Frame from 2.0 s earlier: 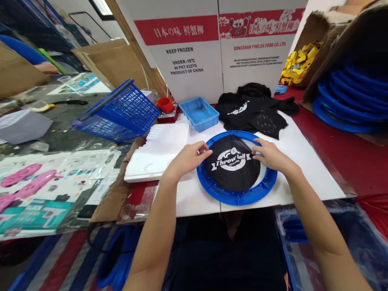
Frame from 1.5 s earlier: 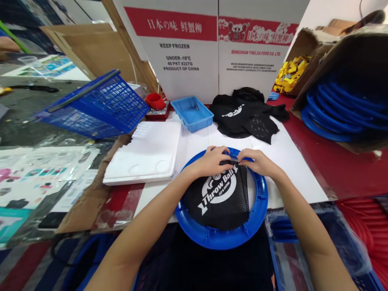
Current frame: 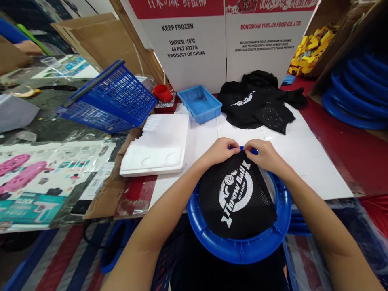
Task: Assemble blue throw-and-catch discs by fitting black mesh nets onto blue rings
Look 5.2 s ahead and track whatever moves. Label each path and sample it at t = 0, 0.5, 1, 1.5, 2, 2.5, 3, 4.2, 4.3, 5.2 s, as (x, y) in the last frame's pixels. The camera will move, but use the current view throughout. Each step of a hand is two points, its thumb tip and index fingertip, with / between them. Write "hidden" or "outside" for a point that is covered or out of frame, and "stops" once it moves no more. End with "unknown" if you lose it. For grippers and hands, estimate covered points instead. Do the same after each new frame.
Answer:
blue ring with black mesh net: (239, 204) (238, 203) (242, 191) (242, 198) (242, 204) (242, 203) (242, 202) (242, 201) (242, 201) (245, 183)
left hand: (239, 150)/(241, 152) (241, 153)/(241, 152) (232, 154)/(231, 150) (237, 163)/(238, 159) (230, 159)/(229, 158) (233, 155)/(235, 154) (234, 152)/(235, 150) (237, 150)/(237, 152) (237, 149)/(237, 153) (222, 153)/(212, 157)
right hand: (248, 151)/(245, 153) (248, 152)/(244, 154) (257, 149)/(248, 151) (244, 162)/(236, 159) (245, 157)/(248, 157) (247, 151)/(249, 155) (248, 150)/(250, 155) (240, 149)/(241, 153) (240, 149)/(241, 153) (250, 165)/(248, 148)

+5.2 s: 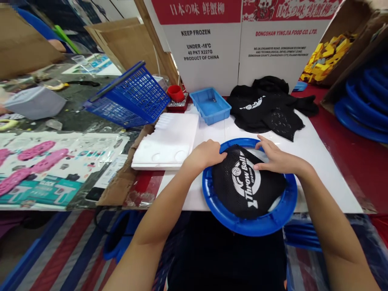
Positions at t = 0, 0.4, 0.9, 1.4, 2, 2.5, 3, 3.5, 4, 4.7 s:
blue ring with black mesh net: (249, 186) (255, 184) (251, 191) (246, 193) (247, 190) (248, 189) (248, 191) (248, 192) (251, 201) (251, 203)
left hand: (229, 154)/(218, 157) (234, 145)/(233, 147) (240, 160)/(237, 155) (236, 149)/(234, 150) (237, 146)/(237, 144) (237, 146)/(235, 145) (236, 147)/(235, 145) (244, 159)/(248, 154) (244, 151)/(243, 153) (243, 152)/(244, 153)
right hand: (255, 169)/(255, 151) (261, 154)/(261, 154) (256, 163)/(260, 162) (259, 156)/(262, 158) (264, 150)/(266, 153) (265, 149)/(266, 154) (265, 152)/(265, 155) (256, 157)/(248, 154) (254, 154)/(254, 157) (259, 154)/(256, 158)

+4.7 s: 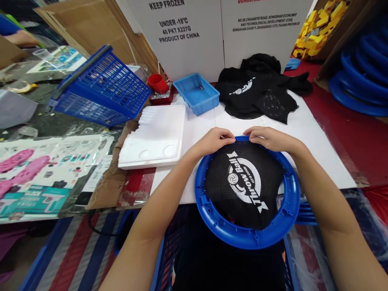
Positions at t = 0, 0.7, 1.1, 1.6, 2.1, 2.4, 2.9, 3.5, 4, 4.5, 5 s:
blue ring with black mesh net: (247, 191) (248, 192) (248, 193) (245, 185) (252, 179) (250, 182) (247, 183) (246, 184) (243, 181) (247, 166) (246, 172)
left hand: (235, 141)/(236, 142) (242, 142)/(243, 144) (242, 142)/(241, 145) (232, 143)/(231, 138) (237, 144)/(236, 140) (239, 139)/(240, 139) (237, 135)/(239, 133) (233, 136)/(242, 139) (236, 140)/(234, 140) (223, 133)/(223, 131) (230, 138)/(226, 137)
right hand: (250, 141)/(248, 146) (248, 141)/(245, 145) (246, 141)/(247, 145) (253, 130)/(253, 132) (251, 140)/(248, 139) (248, 137)/(246, 140) (246, 135)/(246, 137) (245, 135)/(246, 138) (253, 134)/(254, 136) (252, 148)/(252, 139) (254, 150)/(257, 144)

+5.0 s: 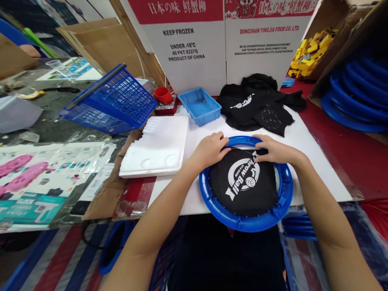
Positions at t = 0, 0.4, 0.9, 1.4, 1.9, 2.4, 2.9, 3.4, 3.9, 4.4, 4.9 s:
blue ring with black mesh net: (246, 183) (245, 187) (244, 189) (243, 186) (243, 184) (243, 187) (243, 187) (243, 187) (243, 190) (241, 192) (234, 175)
left hand: (230, 149)/(227, 147) (235, 163)/(227, 158) (230, 151)/(228, 151) (228, 144)/(229, 145) (230, 143)/(231, 142) (233, 147)/(236, 144) (236, 143)/(238, 145) (235, 142)/(237, 142) (239, 145)/(240, 148) (238, 150)/(238, 151) (218, 142)/(219, 140)
right hand: (254, 161)/(256, 155) (253, 159)/(255, 154) (256, 153)/(258, 152) (256, 146)/(258, 148) (255, 145)/(257, 149) (252, 149)/(246, 145) (248, 144)/(246, 147) (248, 143)/(246, 145) (242, 144)/(241, 146) (244, 146)/(240, 146) (250, 149)/(242, 143)

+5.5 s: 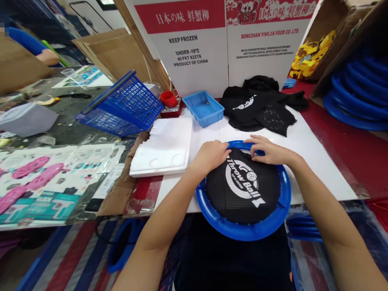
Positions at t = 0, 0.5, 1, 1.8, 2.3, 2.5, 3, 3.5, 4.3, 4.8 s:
blue ring with black mesh net: (243, 189) (249, 190) (247, 196) (246, 192) stops
left hand: (230, 150)/(225, 152) (242, 163)/(238, 156) (240, 163)/(238, 160) (233, 158)/(233, 158) (231, 153)/(233, 156) (231, 151)/(233, 153) (229, 150)/(233, 150) (230, 149)/(232, 150) (235, 154)/(238, 155) (238, 157)/(237, 154)
right hand: (253, 159)/(254, 159) (255, 166)/(255, 160) (253, 167)/(254, 163) (254, 156)/(256, 156) (255, 158)/(255, 158) (254, 154)/(255, 154) (256, 149)/(259, 151) (254, 148)/(255, 149) (252, 152)/(250, 151) (249, 158)/(251, 155)

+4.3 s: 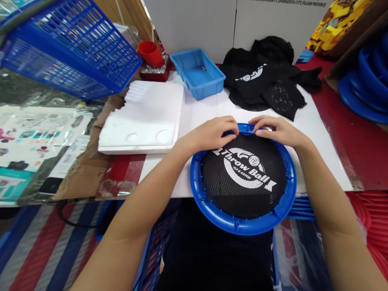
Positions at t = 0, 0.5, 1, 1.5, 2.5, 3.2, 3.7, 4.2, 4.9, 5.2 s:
left hand: (235, 137)/(238, 137) (238, 140)/(236, 137) (236, 126)/(238, 129) (236, 128)/(239, 128) (241, 127)/(242, 130) (241, 131)/(244, 134) (233, 129)/(236, 130) (232, 133)/(238, 131) (236, 133)/(238, 130) (242, 141)/(250, 134)
right hand: (255, 136)/(252, 134) (252, 143)/(254, 139) (253, 128)/(253, 132) (253, 129)/(256, 133) (248, 127)/(248, 130) (252, 127)/(251, 128) (252, 134)/(249, 135) (256, 137)/(253, 137) (255, 136)/(250, 135) (253, 136)/(247, 136)

